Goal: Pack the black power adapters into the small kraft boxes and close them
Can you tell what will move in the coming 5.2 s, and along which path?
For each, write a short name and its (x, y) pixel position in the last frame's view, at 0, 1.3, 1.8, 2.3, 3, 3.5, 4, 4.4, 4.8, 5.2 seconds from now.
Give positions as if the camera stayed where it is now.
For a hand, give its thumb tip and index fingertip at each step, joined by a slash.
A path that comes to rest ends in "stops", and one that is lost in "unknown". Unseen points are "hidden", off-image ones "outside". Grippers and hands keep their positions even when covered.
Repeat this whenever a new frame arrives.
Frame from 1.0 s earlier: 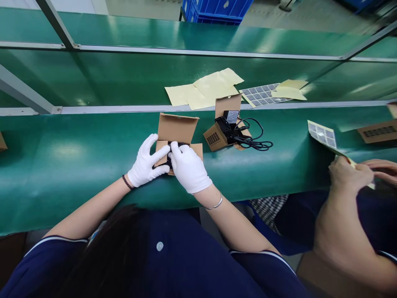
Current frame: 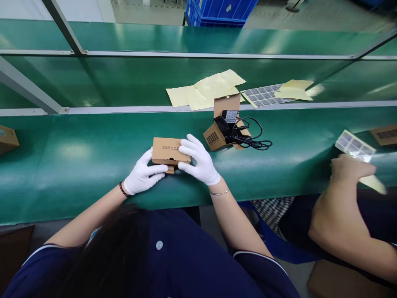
small kraft box: (171, 153) (164, 147) (54, 136) (10, 139) stops
small kraft box: (221, 129) (221, 129) (221, 129) (189, 137) (160, 144) (150, 149) (150, 156) (150, 149) (146, 156) (146, 157)
black power adapter with cable: (234, 129) (234, 129) (234, 129) (191, 136) (161, 153) (154, 157) (226, 158) (166, 154) (170, 161) (161, 176)
left hand: (163, 173)/(166, 170) (163, 167)/(168, 158) (83, 134)/(90, 129) (96, 141)/(88, 128) (153, 146)/(155, 133) (157, 164)/(148, 140) (111, 164)/(115, 164) (153, 168)/(158, 167) (157, 197)/(150, 186) (152, 187)/(162, 183)
right hand: (180, 164)/(178, 150) (167, 157)/(176, 140) (165, 114)/(147, 111) (195, 135)/(189, 136) (169, 150)/(167, 140) (158, 150)/(158, 143) (238, 137)/(217, 139) (161, 131)/(144, 143) (162, 153)/(163, 147) (157, 159)/(156, 161)

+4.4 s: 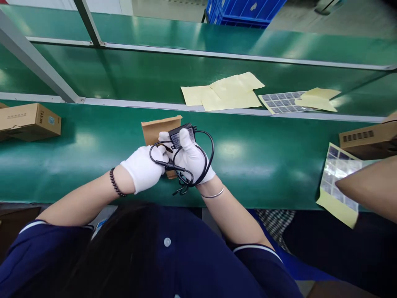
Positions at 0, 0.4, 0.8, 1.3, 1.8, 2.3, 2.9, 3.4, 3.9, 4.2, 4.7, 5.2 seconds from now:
small kraft box: (163, 145) (158, 152) (157, 153) (156, 148) (160, 149) (156, 149) (159, 152) (160, 152) (158, 148) (163, 149) stops
black power adapter with cable: (185, 151) (184, 160) (172, 173) (173, 177) (175, 174) (179, 156) (162, 168) (169, 166) (164, 165) (167, 167) (171, 166) (166, 165)
left hand: (164, 164)/(168, 163) (165, 193)/(159, 182) (161, 183)/(170, 181) (156, 176)/(153, 174) (160, 172)/(157, 171) (161, 174)/(159, 169) (152, 180)/(151, 183) (159, 177)/(153, 181) (158, 150)/(162, 143) (164, 154)/(164, 151) (165, 165)/(167, 162) (152, 169)/(152, 157)
right hand: (181, 128)/(159, 138) (175, 150)/(176, 144) (168, 156)/(166, 158) (164, 155)/(164, 160) (182, 197)/(184, 180) (192, 138)/(179, 143) (164, 161)/(164, 161) (173, 153)/(172, 152) (170, 159)/(169, 154) (165, 170)/(167, 158) (170, 170)/(169, 160) (169, 167)/(169, 160)

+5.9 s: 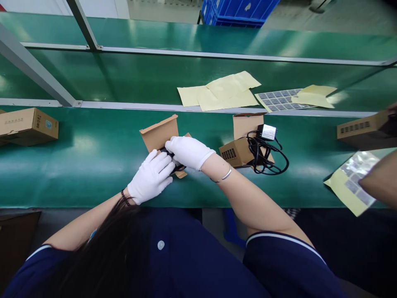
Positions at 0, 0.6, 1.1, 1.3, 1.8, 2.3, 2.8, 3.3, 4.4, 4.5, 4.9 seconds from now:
small kraft box: (164, 147) (165, 144) (163, 145) (163, 140) (163, 141) (169, 140) (169, 151) (165, 150) (169, 147) stops
black power adapter with cable: (172, 159) (171, 152) (169, 152) (171, 147) (172, 148) (173, 150) hidden hidden hidden hidden hidden
left hand: (171, 176)/(176, 166) (168, 170)/(178, 163) (165, 167)/(179, 163) (165, 163)/(178, 154) (171, 159)/(179, 152) (168, 159)/(176, 150) (161, 158)/(167, 155) (156, 152)/(160, 144) (163, 161)/(163, 150) stops
right hand: (173, 154)/(171, 152) (183, 160)/(184, 164) (178, 155)/(178, 158) (174, 149)/(173, 148) (169, 155)/(168, 150) (175, 140)/(177, 122) (186, 138)/(177, 136) (175, 153)/(172, 143) (169, 163)/(165, 156) (169, 163)/(166, 157) (172, 155)/(175, 141)

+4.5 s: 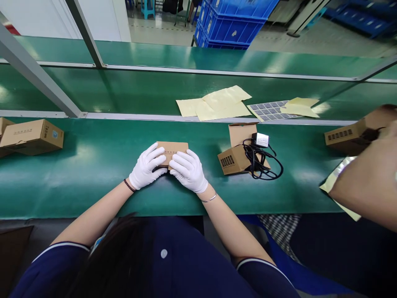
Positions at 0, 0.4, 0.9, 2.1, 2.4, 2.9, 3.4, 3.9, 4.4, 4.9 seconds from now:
small kraft box: (172, 155) (172, 153) (96, 137) (65, 137) stops
small kraft box: (239, 154) (239, 154) (235, 153) (162, 154) (163, 156) stops
black power adapter with cable: (261, 155) (261, 155) (252, 144) (165, 164) (165, 166) (170, 172) (177, 176) (173, 176) (167, 178) (164, 178)
black ring strap mount: hidden hidden hidden hidden hidden hidden hidden hidden (152, 158) (126, 168)
left hand: (165, 168)/(166, 158) (165, 168)/(168, 157) (117, 142)/(118, 135) (154, 167)/(149, 150) (153, 167)/(152, 152) (160, 182)/(160, 170) (164, 174)/(164, 174) (164, 170)/(167, 166) (150, 165)/(157, 151) (114, 151)/(123, 152)
right hand: (171, 171)/(168, 165) (174, 163)/(177, 149) (251, 139)/(245, 132) (167, 161)/(166, 139) (167, 150)/(167, 146) (179, 161)/(183, 158) (187, 166)/(187, 153) (187, 164)/(184, 153) (181, 164)/(173, 159) (176, 161)/(174, 166)

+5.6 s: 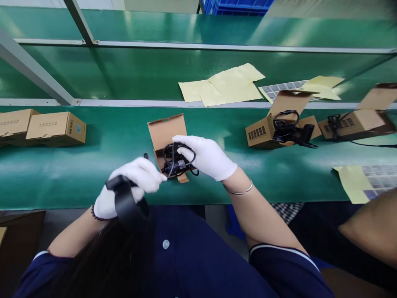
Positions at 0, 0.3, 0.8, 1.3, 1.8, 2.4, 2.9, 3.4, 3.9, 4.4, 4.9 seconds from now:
small kraft box: (170, 146) (168, 144) (173, 143) (178, 142) (177, 141) (177, 139) (177, 139) (182, 138) (186, 136) (188, 134) (189, 134)
black power adapter with cable: (177, 160) (173, 164) (172, 161) (176, 161) (172, 161) (174, 162) (174, 155) (184, 155) (187, 152) (188, 149) (193, 148)
black ring strap mount: (128, 201) (174, 214) (170, 196) (160, 176) (166, 166) hidden hidden hidden hidden hidden hidden
left hand: (147, 191)/(152, 193) (182, 215)/(174, 216) (167, 191)/(163, 191) (156, 165)/(172, 169) (162, 160)/(165, 164) (162, 156)/(162, 160) (168, 150)/(167, 142) (177, 148)/(179, 149) (178, 151)/(180, 154) (186, 156)/(184, 156) (186, 163)/(193, 152)
right hand: (180, 148)/(170, 141) (169, 152)/(168, 152) (177, 165)/(163, 157) (190, 152)/(187, 156) (177, 166)/(180, 162) (180, 151)/(176, 152) (180, 150)/(180, 150) (184, 166)/(183, 143) (188, 159)/(191, 142) (193, 150)/(194, 144) (195, 156)/(191, 147)

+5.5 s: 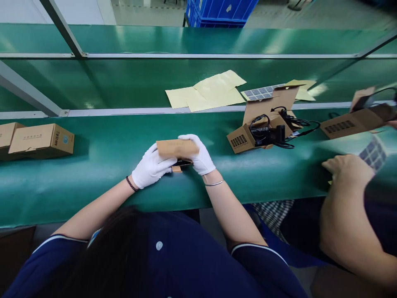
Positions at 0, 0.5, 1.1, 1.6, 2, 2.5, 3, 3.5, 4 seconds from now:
small kraft box: (177, 153) (174, 154) (173, 155) (173, 154) (173, 153) (174, 152) (146, 148) (73, 150) hidden
left hand: (172, 165)/(176, 162) (161, 166)/(159, 153) (167, 169)/(169, 163) (167, 169)/(168, 164) (167, 169)/(169, 161) (165, 166)/(168, 161) (168, 162)/(169, 151) (102, 146)/(103, 140) unknown
right hand: (178, 149)/(180, 137) (180, 166)/(179, 150) (176, 176)/(176, 168) (174, 172)/(171, 168) (173, 170)/(171, 168) (173, 166)/(171, 162) (171, 158)/(165, 147) (149, 175)/(147, 168) (232, 134)/(237, 126)

